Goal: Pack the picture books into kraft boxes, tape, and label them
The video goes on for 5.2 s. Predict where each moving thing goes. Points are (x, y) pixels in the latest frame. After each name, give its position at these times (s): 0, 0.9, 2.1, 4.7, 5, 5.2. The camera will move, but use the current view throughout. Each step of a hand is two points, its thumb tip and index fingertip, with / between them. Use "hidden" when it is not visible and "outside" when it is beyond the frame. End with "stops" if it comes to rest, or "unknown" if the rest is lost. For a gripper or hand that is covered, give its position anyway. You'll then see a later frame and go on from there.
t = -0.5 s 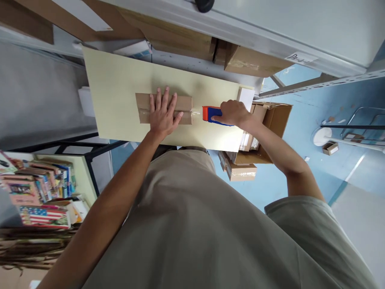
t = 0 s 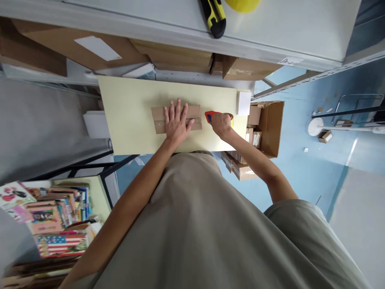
small kraft cardboard box: (176, 119) (166, 111) (159, 115) stops
blue and orange tape dispenser: (218, 118) (198, 118) (209, 133) (224, 152) (215, 142) (210, 134)
left hand: (195, 120)/(187, 104) (152, 120)/(147, 108) (190, 141)/(188, 133) unknown
right hand: (207, 123)/(209, 123) (194, 117)/(199, 127) (206, 141)/(207, 133) (220, 163)/(219, 148) (213, 153)/(214, 141) (208, 143)/(211, 133)

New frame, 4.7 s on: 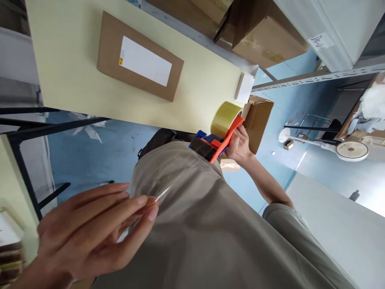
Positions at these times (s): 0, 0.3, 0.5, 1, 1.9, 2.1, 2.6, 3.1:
small kraft cardboard box: (141, 58) (141, 58) (141, 58) (141, 58) (141, 58) (144, 54) (154, 64) (162, 67)
blue and orange tape dispenser: (220, 134) (212, 121) (203, 112) (202, 108) (198, 109) (198, 110) (181, 112) (207, 84)
right hand: (213, 146)/(215, 129) (208, 133)/(210, 120) (200, 122)/(204, 113) (197, 115)/(204, 108) (193, 115)/(199, 108) (194, 117)/(199, 110) (180, 121)/(182, 116) (206, 91)/(207, 87)

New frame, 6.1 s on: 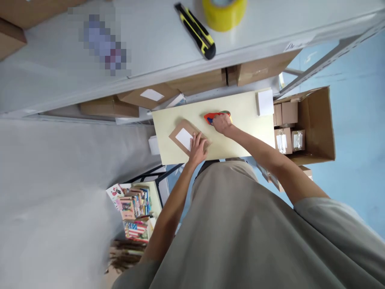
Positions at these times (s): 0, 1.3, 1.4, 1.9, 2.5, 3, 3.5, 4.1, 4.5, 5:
small kraft cardboard box: (188, 138) (189, 139) (188, 138) (188, 138) (199, 135) (212, 141) (213, 144) (224, 135) (220, 136) (219, 133)
blue and orange tape dispenser: (217, 117) (157, 42) stops
left hand: (204, 151)/(207, 141) (200, 150)/(194, 136) (203, 153)/(197, 139) (204, 151)/(198, 140) (185, 124)/(184, 128) (204, 140)/(202, 143) (203, 146)/(203, 142) (207, 149)/(208, 139) (208, 150)/(208, 148) (212, 148)/(210, 148)
right hand: (211, 124)/(214, 125) (206, 125)/(206, 119) (213, 137)/(212, 133) (210, 146)/(202, 138) (219, 138)/(215, 137) (219, 137)/(229, 136) (218, 144)/(220, 143) (230, 149)/(236, 137) (254, 127)/(251, 115) (257, 116)/(255, 100)

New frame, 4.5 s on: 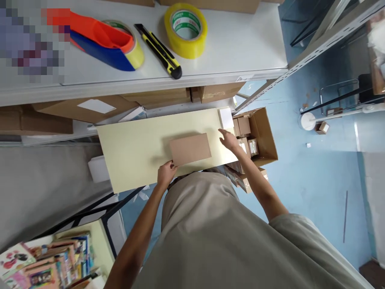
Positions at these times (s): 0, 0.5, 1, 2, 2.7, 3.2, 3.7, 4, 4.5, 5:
white label with yellow corner mark: (226, 118) (226, 118) (226, 116) (225, 107) (229, 104) (226, 104) (235, 94) (250, 101) (226, 118) (231, 117)
left hand: (178, 166)/(178, 164) (182, 163)/(180, 163) (184, 147)/(180, 135) (224, 121)/(220, 114) unknown
right hand: (220, 139)/(217, 129) (222, 130)/(218, 116) (226, 117)/(224, 120) (224, 94)/(221, 98) (234, 94)/(231, 97) (226, 96)/(223, 98) (243, 87)/(240, 92) (254, 100)/(248, 105) (235, 116)/(234, 121) (241, 114)/(240, 122)

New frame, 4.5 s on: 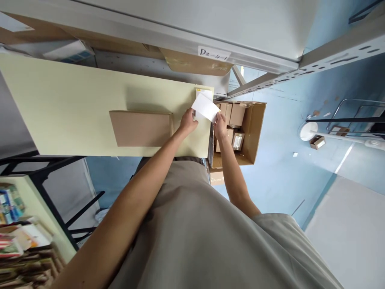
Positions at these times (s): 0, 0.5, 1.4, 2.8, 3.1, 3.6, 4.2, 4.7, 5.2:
white label with yellow corner mark: (206, 107) (207, 110) (97, 145) (61, 173) (68, 159) (86, 152) (127, 151) (117, 158) (144, 135)
left hand: (195, 123)/(197, 110) (196, 118)/(195, 107) (70, 167)/(76, 167) outside (38, 140)/(47, 129) (65, 149)/(77, 149) (97, 150)/(107, 151) (116, 145)/(121, 147) (128, 131)/(128, 135)
right hand: (217, 108)/(215, 114) (219, 112)/(216, 121) (106, 135)/(129, 141) (50, 180)/(71, 177) (66, 173)/(78, 172) (76, 171)/(85, 164) (146, 150)/(155, 153) (125, 170)/(133, 171) (159, 133)/(162, 139)

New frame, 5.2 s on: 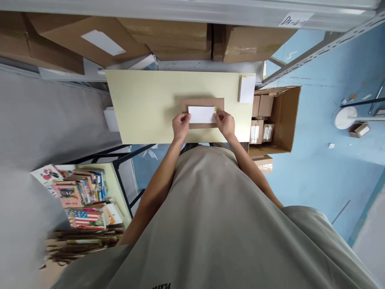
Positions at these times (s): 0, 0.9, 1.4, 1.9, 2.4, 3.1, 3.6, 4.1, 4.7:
small kraft cardboard box: (203, 112) (203, 112) (203, 112) (203, 112) (203, 112) (203, 114) (202, 115) (200, 127) (232, 128)
white label with yellow corner mark: (202, 115) (202, 115) (202, 115) (202, 115) (203, 115) (203, 116) (203, 116) (215, 116) (233, 117)
left hand: (191, 113)/(190, 117) (190, 115)/(190, 117) (189, 115)/(189, 118) (190, 115)/(190, 118) (189, 116)/(190, 118) (193, 125)/(185, 119) (189, 135)/(183, 120) (185, 122)/(184, 124) (212, 124)/(208, 122)
right hand: (214, 113)/(215, 118) (217, 114)/(218, 115) (209, 123)/(208, 115) (200, 125)/(197, 114) (200, 124)/(193, 112) (212, 132)/(206, 119) (217, 128)/(222, 122) (220, 126)/(219, 135) (246, 136)/(240, 132)

